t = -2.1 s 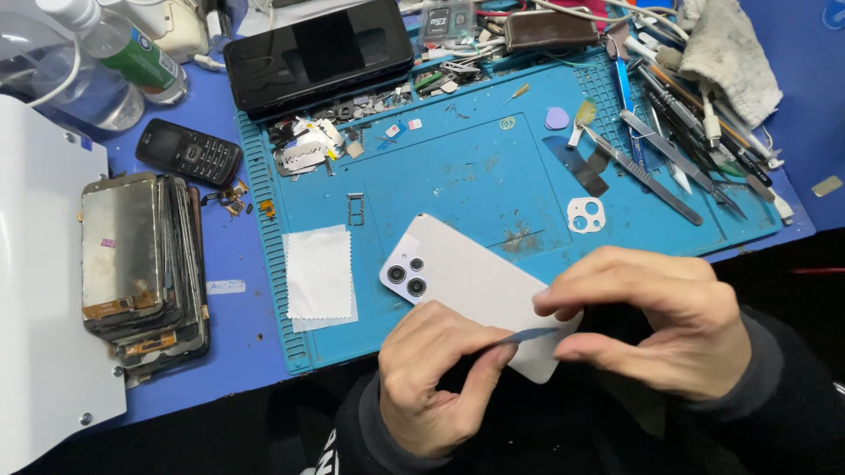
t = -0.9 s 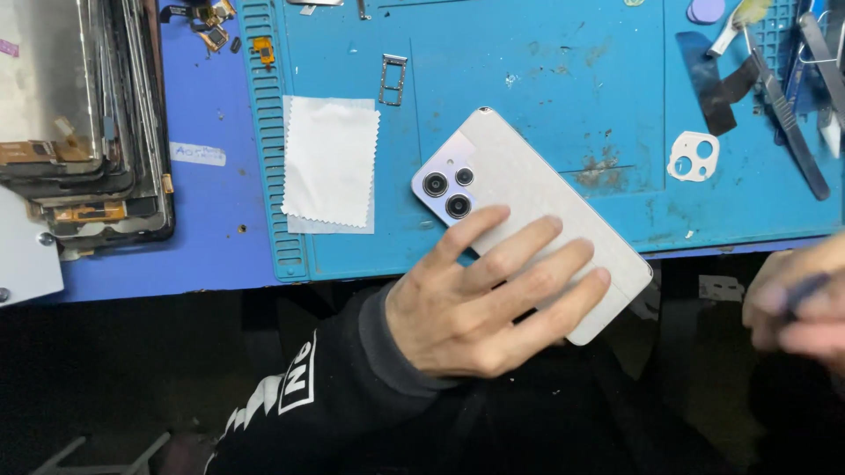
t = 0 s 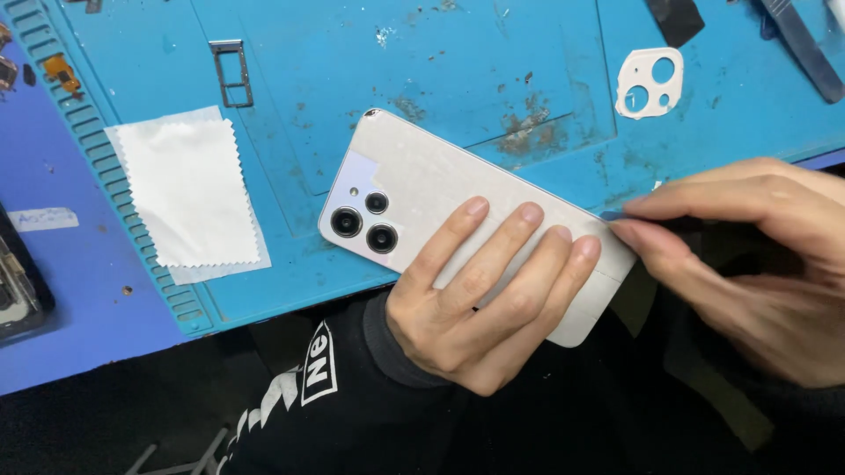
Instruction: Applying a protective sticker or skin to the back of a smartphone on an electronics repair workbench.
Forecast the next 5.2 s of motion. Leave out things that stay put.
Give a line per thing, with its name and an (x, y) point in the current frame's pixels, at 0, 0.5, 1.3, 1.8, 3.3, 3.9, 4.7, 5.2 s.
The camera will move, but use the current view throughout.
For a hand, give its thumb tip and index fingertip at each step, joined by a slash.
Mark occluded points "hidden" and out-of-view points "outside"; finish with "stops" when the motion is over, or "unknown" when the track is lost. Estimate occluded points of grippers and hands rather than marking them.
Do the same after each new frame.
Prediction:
white smartphone: (481, 226) (489, 220) (498, 215) (505, 215) (504, 213) (505, 214) (510, 213) (519, 209)
small thin blue sheet: (618, 216) (596, 214) (607, 214) (606, 213) (602, 214) (578, 207) (461, 161) hidden
left hand: (548, 271)/(598, 235) (536, 278)/(579, 239) (536, 291)/(575, 254) (535, 294)/(572, 258) (528, 294)/(562, 258) (514, 322)/(537, 299) (504, 324)/(521, 303) (510, 343)/(518, 320)
right hand: (628, 221)/(651, 181) (605, 231)/(621, 201) (614, 228)/(628, 199) (620, 226)/(618, 199) (610, 221)/(616, 207) (584, 211)/(585, 200) (473, 164)/(473, 144) (391, 124)/(396, 107)

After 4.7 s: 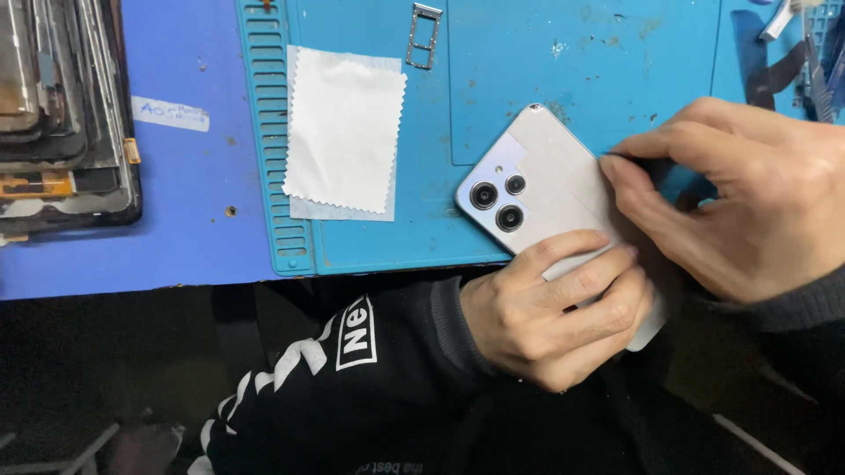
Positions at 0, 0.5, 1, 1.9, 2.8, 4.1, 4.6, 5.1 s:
white smartphone: (570, 226) (577, 226) (584, 228) (586, 223) (584, 229) (601, 245) (611, 247) (611, 251)
small thin blue sheet: (605, 156) hidden hidden (686, 237) hidden (690, 250) hidden hidden
left hand: (610, 302)/(636, 284) (607, 321)/(628, 299) (617, 311)/(643, 291) (626, 294)/(655, 275) (618, 311)/(631, 292) (640, 309)/(671, 297) stops
right hand: (613, 161)/(626, 143) (569, 107)/(585, 93) (565, 115)/(587, 99) (697, 248)/(697, 235) (582, 129)/(597, 125) (705, 271)/(702, 257) (676, 234)/(671, 224) (657, 237)/(656, 218)

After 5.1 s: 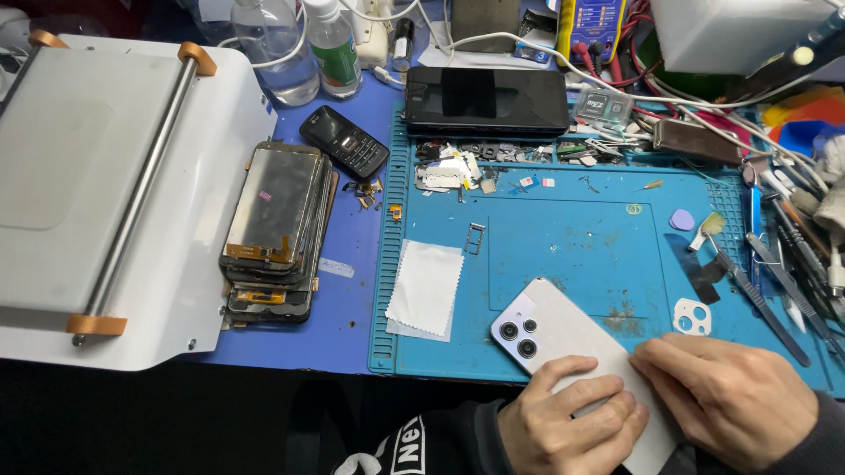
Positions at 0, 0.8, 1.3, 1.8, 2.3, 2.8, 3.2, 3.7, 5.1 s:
white smartphone: (590, 377) (590, 375) (590, 372) (590, 374) (586, 376) (586, 380) (583, 381) (586, 378) (593, 396)
small thin blue sheet: hidden hidden hidden hidden hidden hidden (711, 369) (677, 385) (669, 397)
left hand: (626, 425)/(640, 416) (625, 422)/(638, 409) (629, 418)/(637, 408) (627, 420)/(639, 405) (632, 444)/(652, 430) (624, 440)/(647, 427) (627, 444)/(653, 435) (632, 436)/(655, 429) (635, 465)/(655, 451)
right hand: (654, 390)/(647, 374) (655, 389)/(656, 372) (662, 382)/(673, 374) (665, 390)/(677, 385) (670, 392)/(683, 383) (651, 382)/(656, 372) (703, 389)/(707, 374) (690, 400)/(687, 380) (683, 406)/(685, 389)

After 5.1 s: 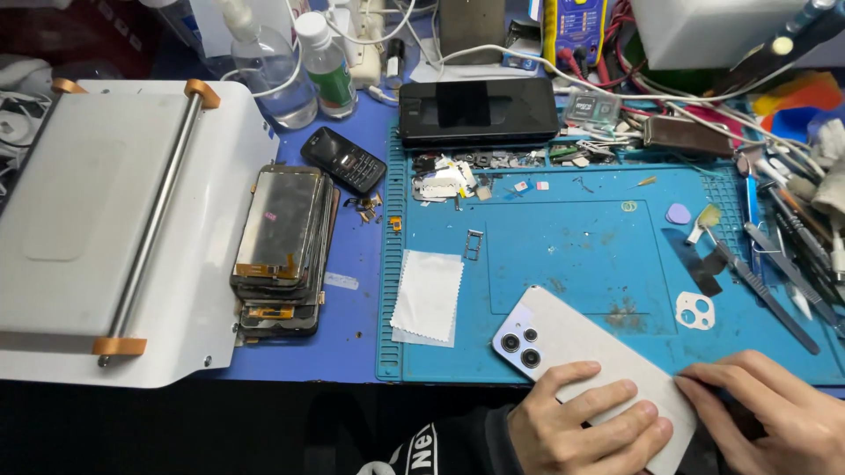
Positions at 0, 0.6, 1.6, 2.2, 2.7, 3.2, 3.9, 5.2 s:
left hand: (641, 445)/(661, 430) (644, 449)/(664, 429) (645, 443)/(662, 423) (644, 437)/(661, 422) (643, 436)/(660, 422) (645, 436)/(660, 421) (642, 432)/(658, 420) (628, 444)/(642, 432)
right hand: (691, 385)/(691, 368) (688, 385)/(691, 370) (690, 378)/(692, 366) (689, 379)/(692, 367) (690, 381)/(694, 369) (686, 378)/(695, 367) (673, 372)/(680, 363) (595, 331)/(607, 327)

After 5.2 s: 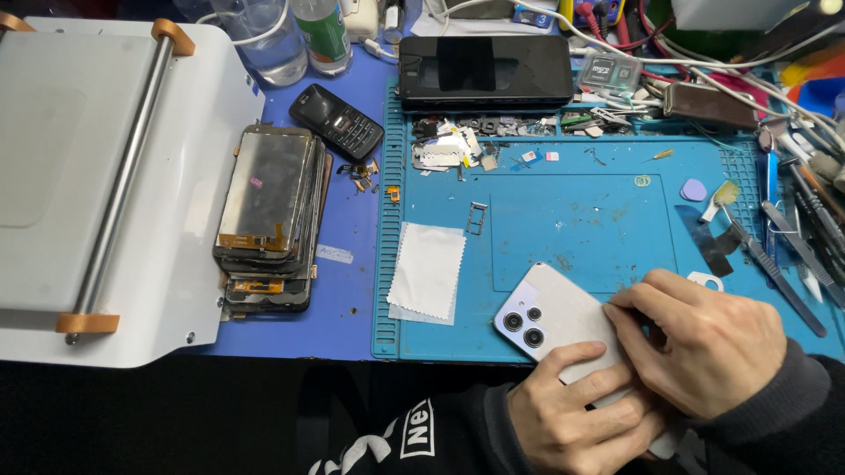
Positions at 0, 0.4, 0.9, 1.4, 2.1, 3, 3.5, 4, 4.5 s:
white smartphone: (597, 359) (595, 362) (587, 355) (576, 345) (578, 343) (572, 343) (569, 351) stops
left hand: (638, 427)/(653, 415) (642, 431)/(656, 414) (624, 421)/(645, 403) (613, 413)/(630, 393) (618, 400)/(642, 387) (613, 401)/(639, 386) (609, 418)/(629, 393) stops
right hand: (607, 313)/(620, 309) (579, 293)/(594, 291) (558, 291)/(573, 282) (553, 287)/(564, 281) (671, 357)/(674, 347) (618, 328)/(619, 318) (545, 287)/(549, 283) (522, 275)/(531, 276) (559, 298)/(559, 291)

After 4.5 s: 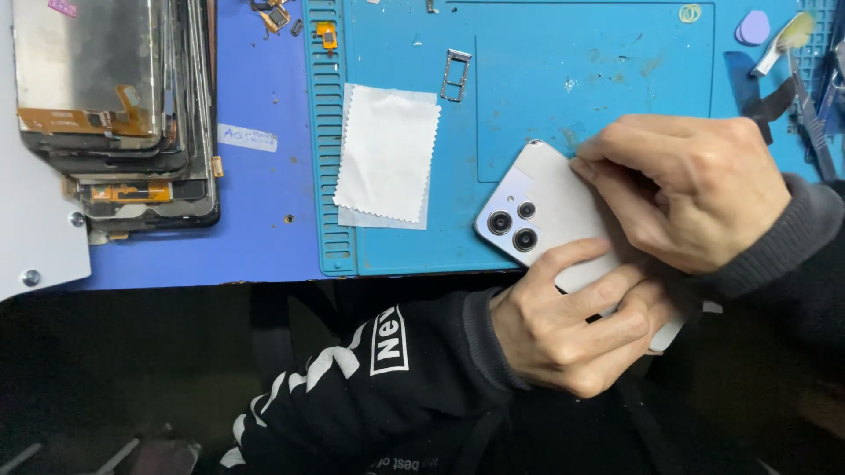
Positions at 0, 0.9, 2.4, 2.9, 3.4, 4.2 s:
white smartphone: (589, 245) (601, 236) (594, 228) (595, 230) stops
small thin blue sheet: hidden (694, 246) (694, 230) (699, 234) (701, 241) (671, 220)
left hand: (629, 325)/(659, 299) (646, 301)/(677, 294) (647, 295)/(676, 287) (646, 295)/(677, 289) (647, 298)/(677, 290) (636, 312)/(675, 294)
right hand: (587, 169)/(589, 159) (729, 269)/(706, 240) (695, 239)/(717, 223) (702, 240)/(722, 227) (708, 254)/(723, 247) (686, 233)/(695, 227)

